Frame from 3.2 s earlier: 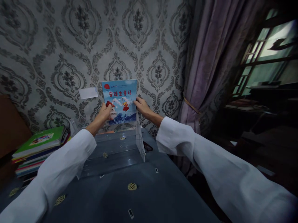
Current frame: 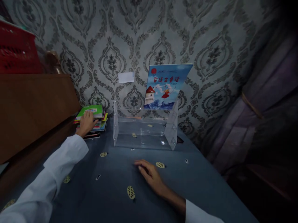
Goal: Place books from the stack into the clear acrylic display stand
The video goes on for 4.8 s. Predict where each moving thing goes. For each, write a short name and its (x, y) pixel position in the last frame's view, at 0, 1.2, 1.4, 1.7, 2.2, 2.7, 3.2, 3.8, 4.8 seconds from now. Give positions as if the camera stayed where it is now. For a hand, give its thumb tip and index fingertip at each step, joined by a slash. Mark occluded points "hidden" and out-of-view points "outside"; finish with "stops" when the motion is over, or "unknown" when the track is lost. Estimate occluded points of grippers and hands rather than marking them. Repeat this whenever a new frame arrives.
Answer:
left hand: (96, 119)/(94, 112) (98, 116)/(96, 118) (95, 115)/(95, 117) (97, 115)/(96, 116) (97, 114)/(96, 115) (99, 114)/(99, 116) (96, 112)/(95, 112) (90, 117)/(91, 113) (90, 125)/(95, 117)

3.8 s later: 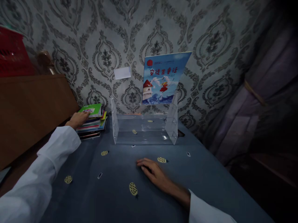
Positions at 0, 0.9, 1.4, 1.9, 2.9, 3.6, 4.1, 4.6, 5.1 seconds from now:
bright green book: (89, 112) (89, 116) (89, 127) (91, 139) (95, 162) (96, 171) (99, 180) (115, 187) (155, 194)
left hand: (89, 117)/(90, 113) (89, 125)/(93, 117) (86, 141)/(92, 129) unknown
right hand: (141, 167)/(136, 167) (141, 168)/(136, 167) (141, 168)/(136, 168) (140, 167)/(135, 169) (141, 168)/(135, 169) (140, 169)/(134, 169) (143, 166)/(137, 162) (169, 161)/(165, 153) (187, 161)/(181, 153)

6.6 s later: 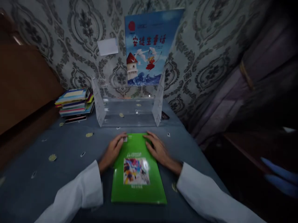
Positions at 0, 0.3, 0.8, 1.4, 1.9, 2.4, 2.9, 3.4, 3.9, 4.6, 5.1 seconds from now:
left hand: (123, 139)/(127, 137) (121, 136)/(122, 130) (122, 137)/(124, 133) (123, 143)/(126, 139) (122, 144)/(126, 138) (126, 145)/(129, 138) (144, 144)/(149, 138) (145, 143)/(151, 137) (132, 142)/(137, 138) (122, 141)/(126, 136) (121, 141)/(126, 136)
right hand: (146, 143)/(141, 134) (146, 141)/(142, 134) (147, 139)/(142, 134) (149, 141)/(145, 135) (150, 141)/(146, 134) (150, 141)/(146, 133) (151, 140)/(146, 133) (152, 139)/(147, 131) (149, 141)/(144, 133) (149, 141)/(143, 135) (139, 142)/(134, 135)

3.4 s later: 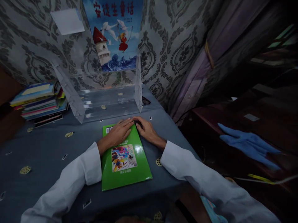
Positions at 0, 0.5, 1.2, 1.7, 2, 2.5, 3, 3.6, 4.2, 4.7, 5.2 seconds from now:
left hand: (131, 130)/(135, 123) (118, 131)/(123, 126) (107, 133)/(111, 127) (107, 132)/(111, 127) (106, 133)/(111, 127) (112, 131)/(118, 125) (130, 127)/(134, 121) (132, 135)/(135, 129) (144, 191)/(150, 159) (142, 181)/(147, 155) (130, 152)/(132, 136)
right hand: (137, 125)/(131, 118) (134, 127)/(128, 121) (134, 127)/(128, 122) (125, 130)/(120, 124) (128, 129)/(123, 122) (131, 122)/(126, 118) (133, 118)/(130, 116) (132, 121)/(127, 119) (133, 124)/(127, 121) (134, 125)/(129, 122) (134, 127)/(128, 123)

